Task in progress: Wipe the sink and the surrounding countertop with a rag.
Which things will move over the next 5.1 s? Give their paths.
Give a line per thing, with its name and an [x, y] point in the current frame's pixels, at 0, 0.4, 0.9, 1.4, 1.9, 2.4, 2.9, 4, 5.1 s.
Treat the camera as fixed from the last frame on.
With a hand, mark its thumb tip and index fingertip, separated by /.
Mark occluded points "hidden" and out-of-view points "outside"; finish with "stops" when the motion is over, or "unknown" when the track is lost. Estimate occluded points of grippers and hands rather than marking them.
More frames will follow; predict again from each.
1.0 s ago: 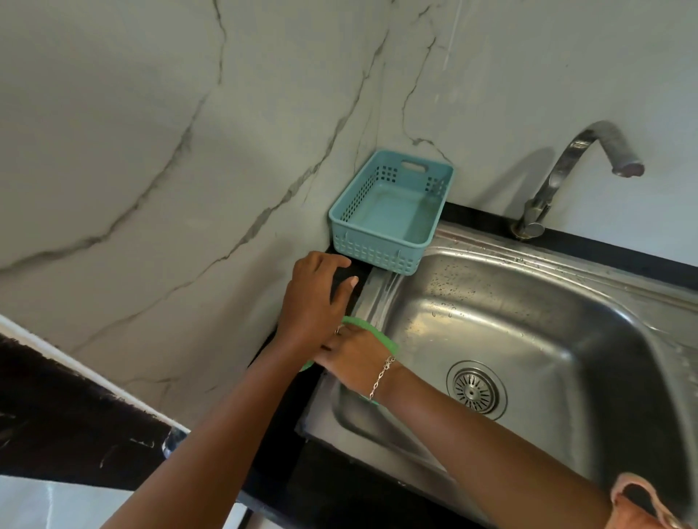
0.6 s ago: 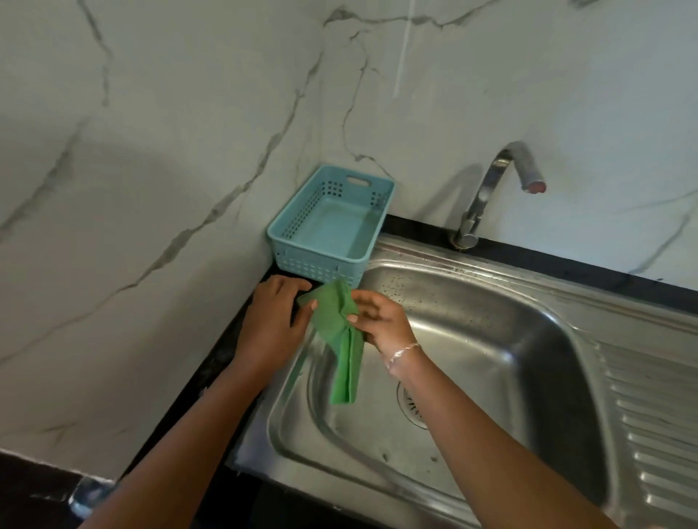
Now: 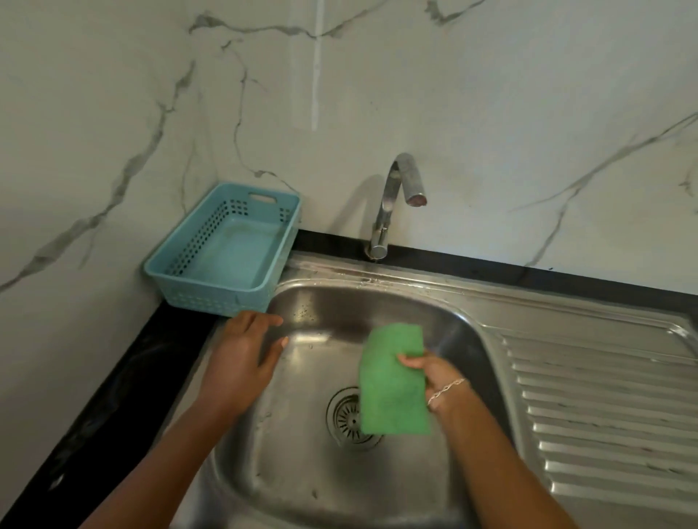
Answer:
green cleaning cloth: [393, 382] [561, 276] [515, 299] [403, 295] [338, 288] [324, 289] [292, 308] [199, 456] outside
left hand: [282, 340]/[274, 325] [285, 344]/[278, 331] [301, 336]/[292, 327] [287, 337]/[276, 331] [249, 333]/[234, 326] [251, 290]/[234, 287] [252, 259]/[229, 249] [258, 292]/[235, 284] [309, 428]/[303, 389]
right hand: [403, 359]/[396, 350] [561, 265]/[563, 262] [488, 292]/[493, 274] [376, 296]/[384, 263] [316, 290]/[318, 259] [292, 295]/[283, 265] [253, 312]/[241, 290] [200, 488]/[161, 458] outside/[324, 525]

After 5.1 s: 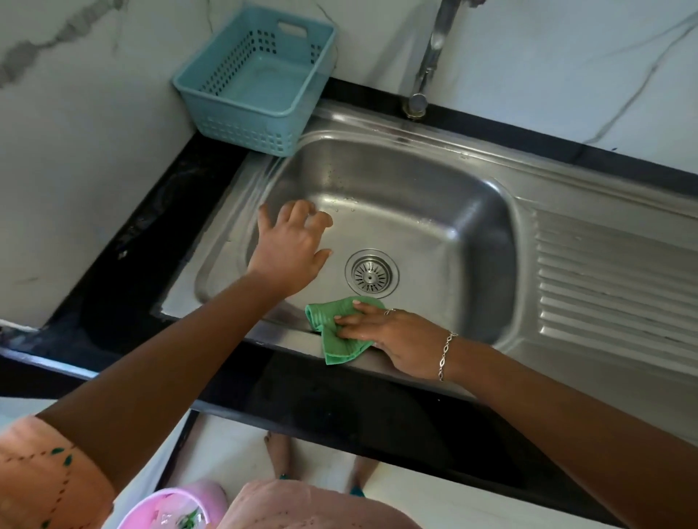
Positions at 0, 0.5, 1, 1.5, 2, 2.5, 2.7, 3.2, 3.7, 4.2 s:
green cleaning cloth: [342, 327] [448, 355] [513, 353] [570, 273] [511, 202] [394, 109] [328, 24] outside [245, 67] [245, 81]
left hand: [327, 250]/[324, 218] [370, 270]/[367, 238] [389, 275]/[386, 244] [428, 269]/[427, 222] [457, 188]/[435, 139] [350, 46]/[341, 35] outside outside [225, 78]/[226, 65] [228, 96]/[221, 91]
right hand: [370, 331]/[333, 322] [488, 354]/[446, 356] [555, 351]/[521, 368] [571, 235]/[538, 226] [525, 179]/[510, 156] [417, 81]/[411, 45] outside outside [269, 78]/[261, 75] [261, 104]/[253, 109]

